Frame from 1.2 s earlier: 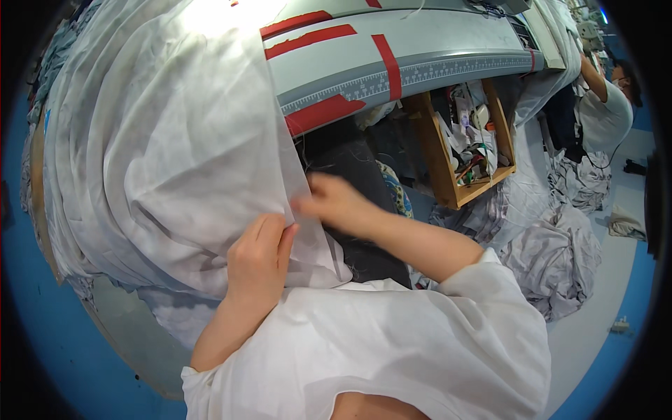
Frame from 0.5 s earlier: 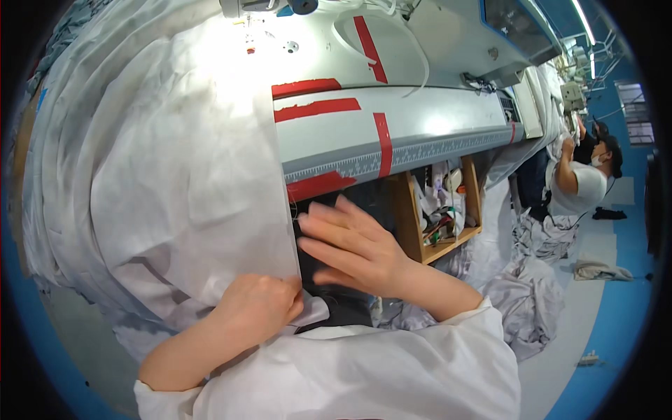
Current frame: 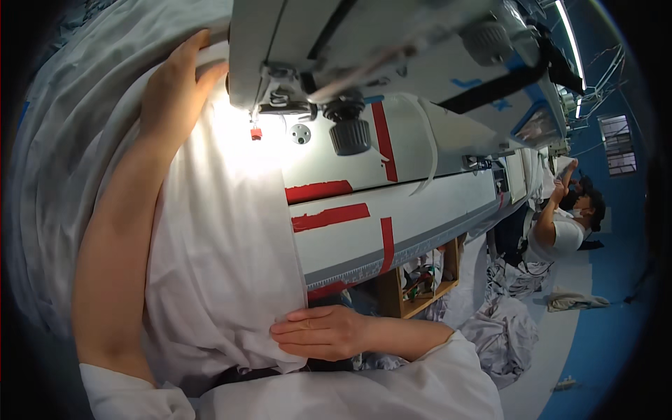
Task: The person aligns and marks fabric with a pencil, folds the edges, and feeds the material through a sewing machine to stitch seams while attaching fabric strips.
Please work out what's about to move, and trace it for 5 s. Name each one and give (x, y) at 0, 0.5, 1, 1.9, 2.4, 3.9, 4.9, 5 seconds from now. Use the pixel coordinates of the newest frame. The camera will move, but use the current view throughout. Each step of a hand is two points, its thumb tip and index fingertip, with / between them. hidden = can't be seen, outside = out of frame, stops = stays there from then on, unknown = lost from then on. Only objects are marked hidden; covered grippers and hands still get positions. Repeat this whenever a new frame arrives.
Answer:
large white fabric sheet: (215, 226) (211, 210) (207, 169) (171, 239) (228, 302) (204, 292) (220, 302) (209, 285)
left hand: (214, 67)/(204, 43) (224, 23)/(214, 15) (220, 2)/outside (66, 157)/(56, 145) (166, 267)/(142, 198) (286, 369)/(285, 359) (319, 397)/(308, 400) (311, 377)/(302, 384)
right hand: (302, 345)/(290, 340) (298, 320)/(284, 314) (284, 270)/(266, 264) (298, 223)/(282, 209) (304, 410)/(289, 391) (286, 381)/(274, 354) (299, 388)/(297, 388) (294, 384)/(301, 381)

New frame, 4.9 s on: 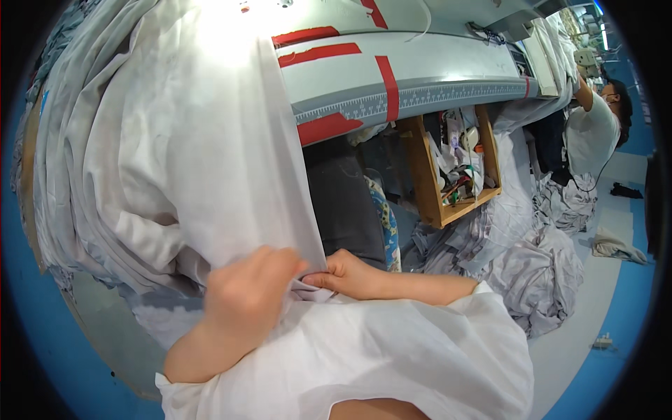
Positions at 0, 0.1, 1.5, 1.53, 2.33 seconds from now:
large white fabric sheet: (205, 152) (203, 150) (213, 59) (210, 58) (198, 76)
left hand: (305, 262)/(290, 265) (309, 250)/(295, 257) outside outside outside
right hand: (307, 283)/(309, 287) (307, 284)/(318, 283) (293, 182)/(275, 173) (291, 176)/(272, 167) (285, 56)/(265, 42)

